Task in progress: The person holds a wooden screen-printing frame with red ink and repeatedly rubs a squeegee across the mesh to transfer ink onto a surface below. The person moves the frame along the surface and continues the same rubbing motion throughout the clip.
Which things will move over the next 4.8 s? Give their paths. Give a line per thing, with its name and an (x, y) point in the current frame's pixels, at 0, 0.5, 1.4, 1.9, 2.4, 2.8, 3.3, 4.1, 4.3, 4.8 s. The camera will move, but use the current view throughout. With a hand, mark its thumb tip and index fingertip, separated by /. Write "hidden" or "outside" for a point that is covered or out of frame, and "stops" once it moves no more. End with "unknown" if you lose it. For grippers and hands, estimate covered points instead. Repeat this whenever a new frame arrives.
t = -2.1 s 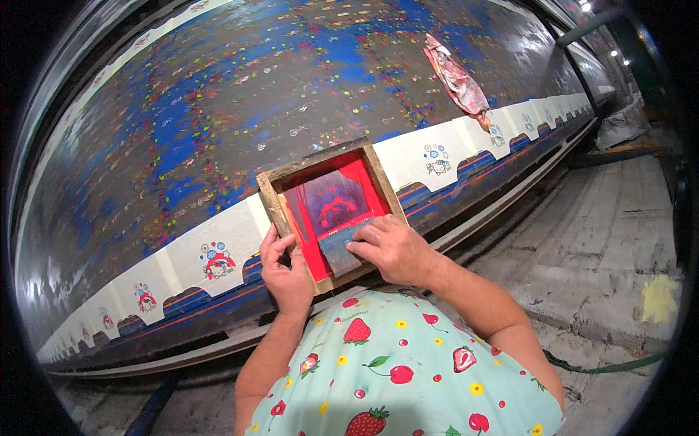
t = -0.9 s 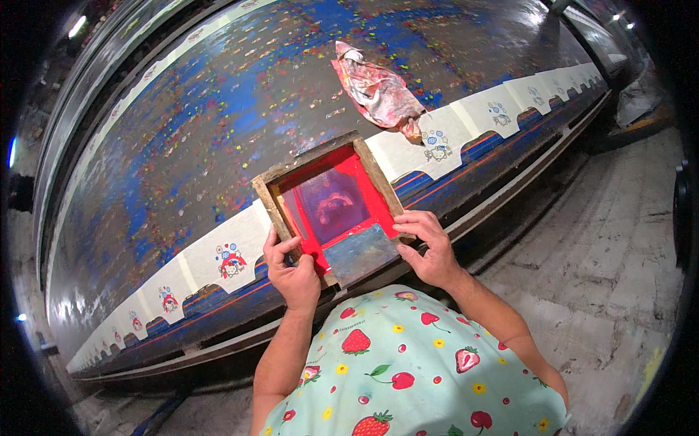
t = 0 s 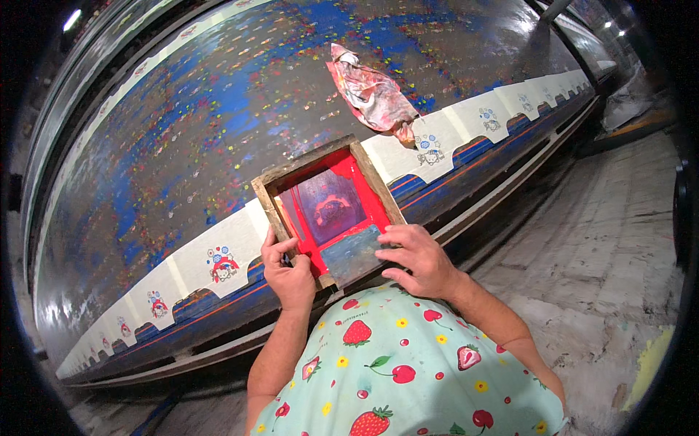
wooden screen-printing frame: (331, 211) (330, 210) (326, 216) (327, 213) (321, 209) (217, 245) (227, 250) (386, 214) (403, 218) (409, 224)
blue-gray squeegee: (356, 256) (352, 251) (319, 189) (349, 247) (354, 255) (261, 283) (276, 295) (343, 290) (352, 289) (353, 294)
ink-stained rag: (374, 95) (374, 95) (374, 95) (374, 95) (367, 93) (368, 93) (342, 75) hidden hidden hidden
left hand: (300, 255)/(296, 243) (303, 254)/(299, 242) (286, 251)/(275, 237) (294, 252)/(276, 232) (293, 257)/(267, 238) (210, 310)/(180, 306) (215, 314)/(183, 308) (298, 233)/(309, 175) (318, 222)/(338, 168) (322, 222)/(349, 172)
right hand: (387, 275)/(381, 254) (374, 256)/(357, 247) (340, 190)/(325, 186) (368, 258)/(353, 247) (391, 127)/(391, 106) (387, 83)/(380, 78) (339, 85)/(333, 72) (378, 205)/(359, 194) (385, 209)/(364, 197) (395, 197)/(375, 185)

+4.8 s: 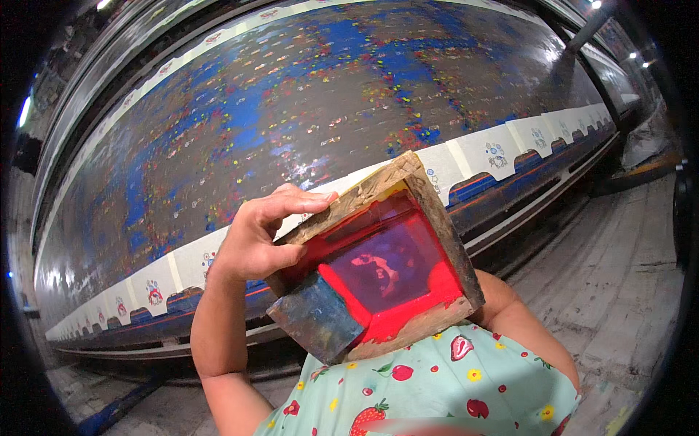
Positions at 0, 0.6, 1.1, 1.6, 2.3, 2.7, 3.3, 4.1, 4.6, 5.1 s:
wooden screen-printing frame: (379, 262) (349, 260) (258, 254) (362, 200) (421, 192) (423, 193) (412, 197) (414, 196) stops
blue-gray squeegee: (316, 318) (300, 320) (269, 318) (389, 250) (445, 234) (445, 233) (449, 229) (446, 225) (418, 161) (438, 223)
left hand: (298, 249)/(326, 206) (269, 257)/(271, 207) (215, 287)/(194, 255) (324, 246)/(296, 217) (386, 234)/(384, 219) (386, 232)/(383, 216) (380, 235)/(379, 223) (382, 228)/(378, 216) (382, 224)/(376, 209) (388, 229)/(379, 210)
right hand: (379, 230)/(364, 216) (370, 257)/(359, 239) (426, 163)/(423, 149) (430, 235)/(427, 204) (477, 223)/(475, 198) (477, 223)/(476, 197) (473, 243)/(463, 232) (462, 222)/(451, 216) (436, 161)/(422, 157) (452, 238)/(443, 225)

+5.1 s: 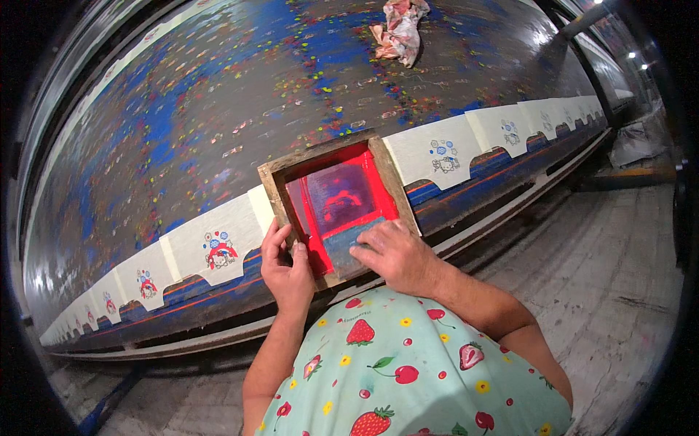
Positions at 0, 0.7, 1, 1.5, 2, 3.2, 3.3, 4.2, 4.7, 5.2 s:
wooden screen-printing frame: (337, 208) (389, 183) (437, 165) (443, 166) (433, 167) (436, 168) (436, 168) (501, 140) (510, 139) (492, 142)
blue-gray squeegee: (353, 246) (418, 234) (464, 209) (467, 207) (465, 205) (459, 190) (461, 198) (523, 175) (529, 171) (530, 170)
left hand: (300, 247)/(289, 227) (350, 236)/(350, 217) (401, 213)/(402, 195) (400, 214)/(398, 194) (406, 212)/(406, 194) (406, 205)/(401, 186) (407, 203)/(400, 183) (476, 175)/(480, 157) (484, 174)/(484, 157) (476, 177)/(477, 159)
right hand: (370, 264)/(359, 249) (447, 229)/(448, 207) (486, 210)/(488, 190) (492, 209)/(494, 189) (474, 220)/(466, 206) (470, 198)/(460, 189) (473, 208)/(464, 198) (536, 176)/(534, 161) (545, 176)/(543, 161) (533, 192)/(531, 177)

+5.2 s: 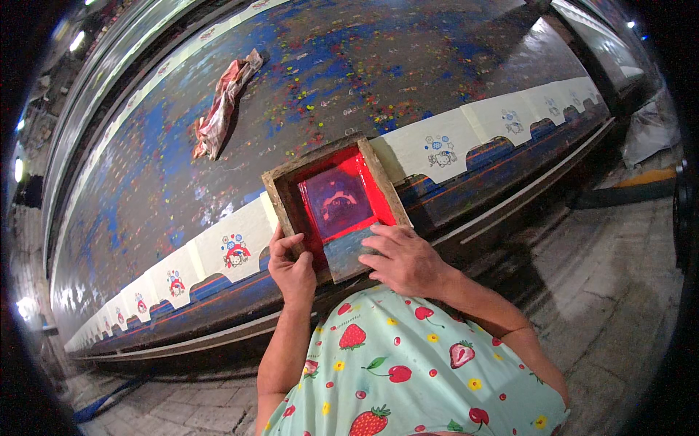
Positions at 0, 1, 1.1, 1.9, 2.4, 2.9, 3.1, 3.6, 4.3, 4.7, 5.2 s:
wooden screen-printing frame: (337, 206) (346, 208) (346, 208) (337, 208) (394, 175) (438, 161) (439, 160) (430, 166) (436, 165) stops
blue-gray squeegee: (354, 252) (336, 204) (338, 210) (356, 252) (420, 219) (464, 199) (466, 199) (462, 199) (457, 181) (432, 131) (451, 189)
left hand: (305, 255)/(299, 237) (313, 241)/(304, 223) (313, 242)/(304, 224) (311, 252)/(304, 229) (360, 225)/(355, 204) (403, 208)/(401, 189) (404, 209)/(401, 190) (403, 209)/(401, 192) (404, 201)/(398, 183) (404, 200)/(400, 180) (403, 198)/(399, 177)
right hand: (375, 276)/(364, 259) (366, 194)/(344, 189) (366, 204)/(347, 200) (390, 248)/(388, 227) (453, 215)/(453, 196) (494, 201)/(492, 183) (497, 203)/(496, 185) (488, 220)/(486, 204) (472, 176)/(459, 173) (450, 132)/(433, 128) (467, 196)/(452, 186)

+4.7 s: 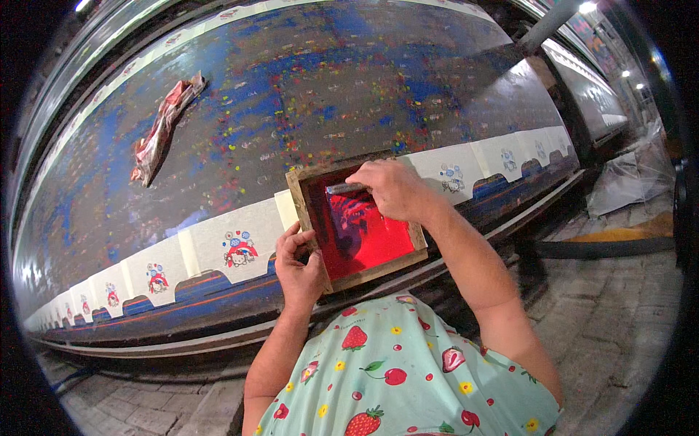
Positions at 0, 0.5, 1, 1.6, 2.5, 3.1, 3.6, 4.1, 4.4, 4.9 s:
wooden screen-printing frame: (356, 222) (353, 220) (354, 217) (437, 184) (449, 186) (439, 190) (443, 189) (444, 188) stops
blue-gray squeegee: (352, 186) (362, 251) (368, 264) (456, 228) (467, 224) (467, 221) (462, 193) (448, 165) (458, 211) (467, 223)
left hand: (314, 253)/(311, 233) (312, 252)/(310, 231) (311, 257)/(310, 234) (399, 227)/(404, 210) (412, 223)/(415, 210) stops
right hand: (372, 189)/(354, 182) (378, 259)/(363, 247) (388, 280)/(384, 259) (479, 229)/(481, 212) (492, 227)/(493, 211) (476, 235)/(468, 223) (477, 192)/(466, 186) (461, 172)/(449, 165) (469, 218)/(457, 207) (480, 231)/(481, 211)

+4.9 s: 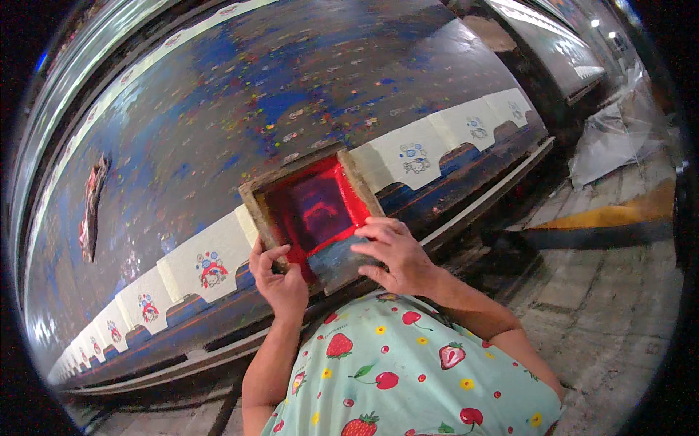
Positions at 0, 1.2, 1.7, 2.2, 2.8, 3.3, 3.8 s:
wooden screen-printing frame: (316, 219) (411, 169) (400, 175) (406, 172) (409, 175) (406, 174) (410, 169)
blue-gray squeegee: (341, 263) (442, 203) (440, 204) (436, 207) (404, 140) (426, 195) (433, 208)
left hand: (287, 266)/(286, 250) (380, 216)/(381, 203) (378, 217)/(377, 205) (378, 206)/(374, 197) (377, 202)/(358, 182) (376, 203)/(363, 183) (380, 214)/(379, 193)
right hand: (365, 268)/(357, 246) (471, 205)/(468, 186) (465, 218)/(462, 201) (456, 205)/(445, 199) (425, 137)/(412, 133) (445, 201)/(433, 194) (456, 213)/(452, 194)

